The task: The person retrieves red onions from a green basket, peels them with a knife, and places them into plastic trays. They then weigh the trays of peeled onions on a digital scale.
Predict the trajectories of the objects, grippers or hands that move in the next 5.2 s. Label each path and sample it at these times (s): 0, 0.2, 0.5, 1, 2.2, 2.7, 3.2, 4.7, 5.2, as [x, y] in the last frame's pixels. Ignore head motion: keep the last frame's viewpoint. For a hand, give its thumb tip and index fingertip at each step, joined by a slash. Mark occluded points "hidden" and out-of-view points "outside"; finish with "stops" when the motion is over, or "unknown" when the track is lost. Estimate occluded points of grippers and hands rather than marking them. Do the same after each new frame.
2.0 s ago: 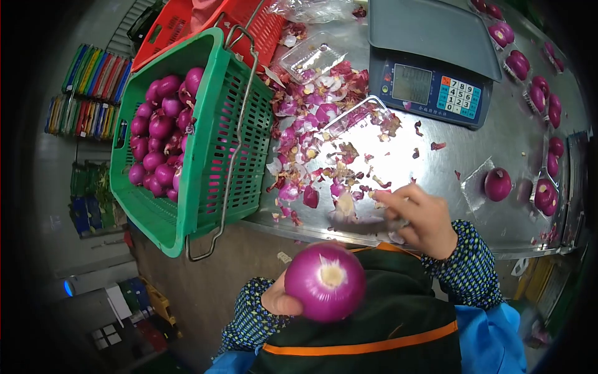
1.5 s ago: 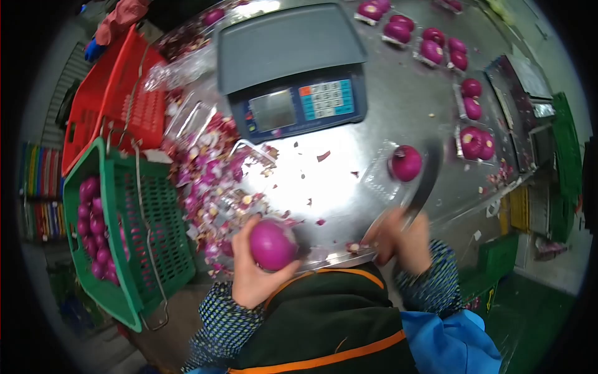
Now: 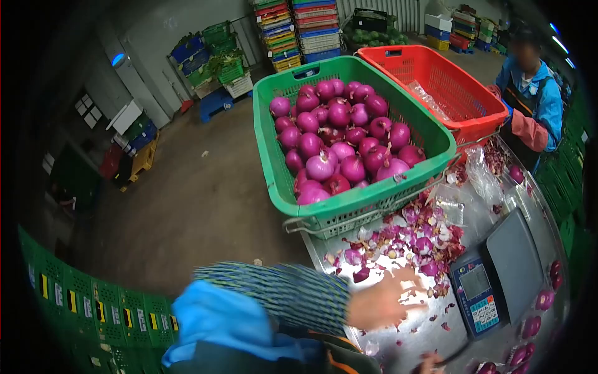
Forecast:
curved knife with red handle: [448, 360] [444, 353] [434, 337] [415, 308] [413, 358] [417, 340] outside [379, 331] [406, 341]
pale purple onion: [320, 166] [322, 162] [325, 154] [329, 144] [383, 326] [365, 332] outside outside outside
red onion: hidden hidden hidden hidden hidden hidden hidden [362, 318] [344, 336]
left hand: [402, 317]/[424, 301] [332, 160]/[343, 140] unknown
right hand: [426, 359]/[424, 362] [355, 360]/[359, 351] unknown

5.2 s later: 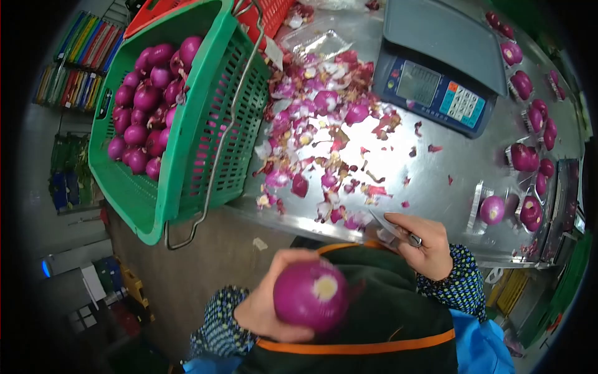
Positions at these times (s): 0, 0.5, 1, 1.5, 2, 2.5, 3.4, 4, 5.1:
curved knife with red handle: [394, 230] [400, 223] [351, 235] [366, 249] [500, 250] [503, 249] [526, 245] [514, 246] [448, 260]
pale purple onion: [492, 209] [492, 209] [492, 209] [492, 209] [492, 209] [492, 209] [537, 232] stops
red onion: [311, 295] [304, 276] [315, 241] [307, 244] [481, 204] [496, 197] [529, 223] [535, 229] [535, 229]
clear plastic tray: [489, 210] [489, 210] [489, 210] [489, 210] [489, 210] [493, 210] [531, 228] stops
clear plastic tray: [316, 45] [316, 45] [316, 45] [316, 45] [316, 45] [316, 45] [316, 42] [315, 40] [431, 216]
clear plastic tray: hidden hidden hidden hidden hidden hidden hidden [312, 43] [470, 159]
left hand: [315, 334]/[315, 255] [328, 309]/[299, 241] [304, 273]/[312, 204] [325, 272]/[297, 224] [470, 224]/[495, 186] [489, 185]/[485, 178] [511, 223]/[510, 204] [323, 53]/[318, 49] [400, 231]/[419, 203]
right hand: [391, 245]/[383, 212] [379, 232]/[367, 212] [371, 250]/[364, 205] [376, 256]/[376, 207] [495, 242]/[497, 237] [502, 243]/[500, 240] [534, 238]/[534, 239] [516, 236]/[516, 233] [420, 268]/[419, 259]

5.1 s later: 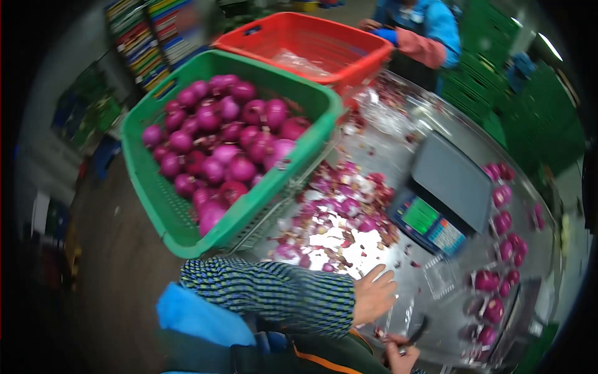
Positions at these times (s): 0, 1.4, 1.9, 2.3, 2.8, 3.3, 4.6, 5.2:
curved knife with red handle: [411, 340] hidden [341, 330] [383, 282] [391, 295] [367, 341] [408, 297] [461, 337]
large pale purple onion: [280, 154] [280, 154] [280, 154] [287, 159] [310, 303] [320, 347] [339, 300] [432, 330]
clear plastic tray: [400, 313] [428, 327] stops

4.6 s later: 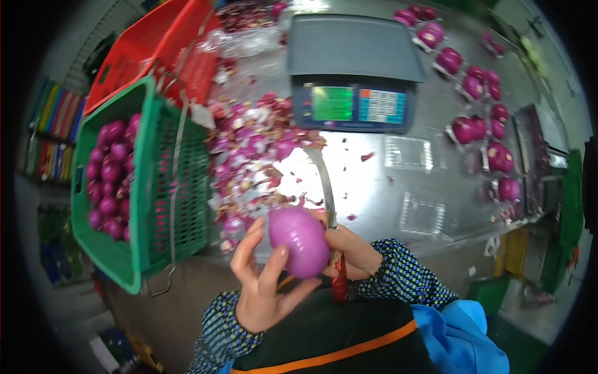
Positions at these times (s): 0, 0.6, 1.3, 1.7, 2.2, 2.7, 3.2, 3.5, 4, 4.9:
curved knife with red handle: [331, 215] [473, 211] [297, 191] [260, 288] [270, 227] [262, 270] [326, 217] [469, 239] [493, 225] [281, 227]
large pale purple onion: [299, 242] [435, 216] [435, 216] [435, 216] [435, 216] [435, 216] [435, 216] [435, 216] [477, 217] [481, 214]
red onion: hidden hidden [85, 204] [234, 281] [238, 287] [234, 270] [235, 230] [411, 225] [457, 218] [467, 217]
clear plastic tray: [423, 214] [423, 214] [423, 214] [423, 214] [423, 214] [423, 214] [423, 214] [423, 214] [464, 218] [471, 216]
left hand: [312, 288]/[269, 261] [103, 209]/[89, 186] [99, 226]/[86, 169] [244, 314]/[229, 250] [272, 314]/[226, 248] [248, 302]/[229, 239] [256, 247]/[225, 220] [398, 251]/[416, 210] [444, 215]/[450, 185] [130, 165]/[115, 139]
right hand: [339, 236]/[305, 217] [457, 205]/[459, 202] [290, 218]/[292, 209] [287, 276]/[251, 247] [274, 259]/[255, 230] [291, 262]/[257, 237] [324, 239]/[326, 244] [463, 225]/[462, 221] [489, 227]/[492, 225] [280, 241]/[285, 243]

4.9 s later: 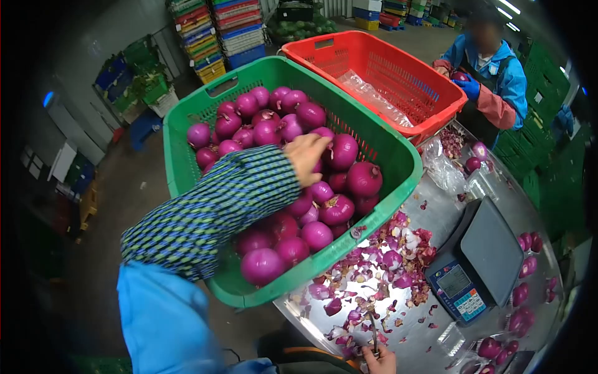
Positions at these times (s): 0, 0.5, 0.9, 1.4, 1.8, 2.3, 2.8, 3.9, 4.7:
curved knife with red handle: [375, 340] [402, 341] outside outside outside outside outside [418, 339] outside
dark red onion: [342, 151] [344, 159] [363, 373] outside [376, 373] [367, 371] [459, 369] [447, 357] [447, 357]
left hand: [314, 175]/[328, 139] [343, 206]/[359, 132] outside/[363, 344] outside/[395, 370] outside/[379, 348] outside/[384, 353] [340, 311]/[329, 248] [323, 156]/[330, 129] outside/[372, 350]
right hand: [367, 348]/[365, 349] [390, 346]/[387, 347] outside/[398, 360] outside/[411, 359] outside/[413, 366] outside/[421, 360] outside/[466, 364] [404, 343]/[406, 337] outside/[405, 359]

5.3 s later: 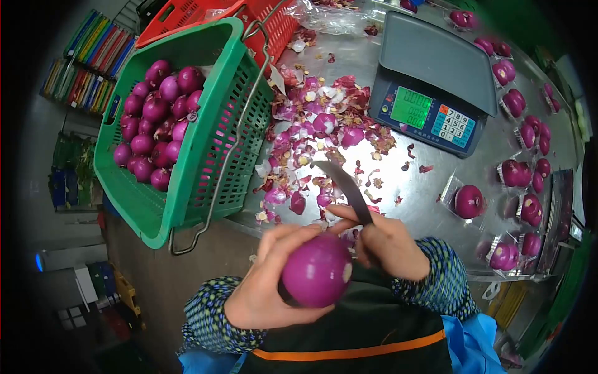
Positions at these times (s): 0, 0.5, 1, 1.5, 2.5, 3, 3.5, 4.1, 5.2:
curved knife with red handle: [358, 206] [334, 254] [401, 214] [489, 226] [528, 140] hidden hidden [444, 256] [362, 174]
clear plastic tray: [464, 199] [464, 199] [464, 199] [472, 204] [503, 131] [503, 131] [503, 131] [503, 131] hidden
dark red onion: [468, 201] [468, 201] [468, 201] [481, 205] [510, 131] [510, 131] [510, 131] [510, 131] hidden
red onion: [316, 270] [309, 246] [311, 204] [459, 195] [498, 127] [498, 127] [498, 127] [498, 127] hidden
clear plastic tray: hidden hidden hidden hidden [389, 15] [389, 15] [353, 22] [334, 23] [421, 187]
left hand: [322, 300]/[314, 225] [298, 281]/[302, 214] [326, 230]/[317, 190] [460, 204]/[453, 172] [518, 161]/[526, 133] unknown
right hand: [360, 235]/[337, 214] [365, 243]/[342, 211] [393, 234]/[390, 240] [481, 230]/[482, 220] [524, 147]/[525, 140] unknown

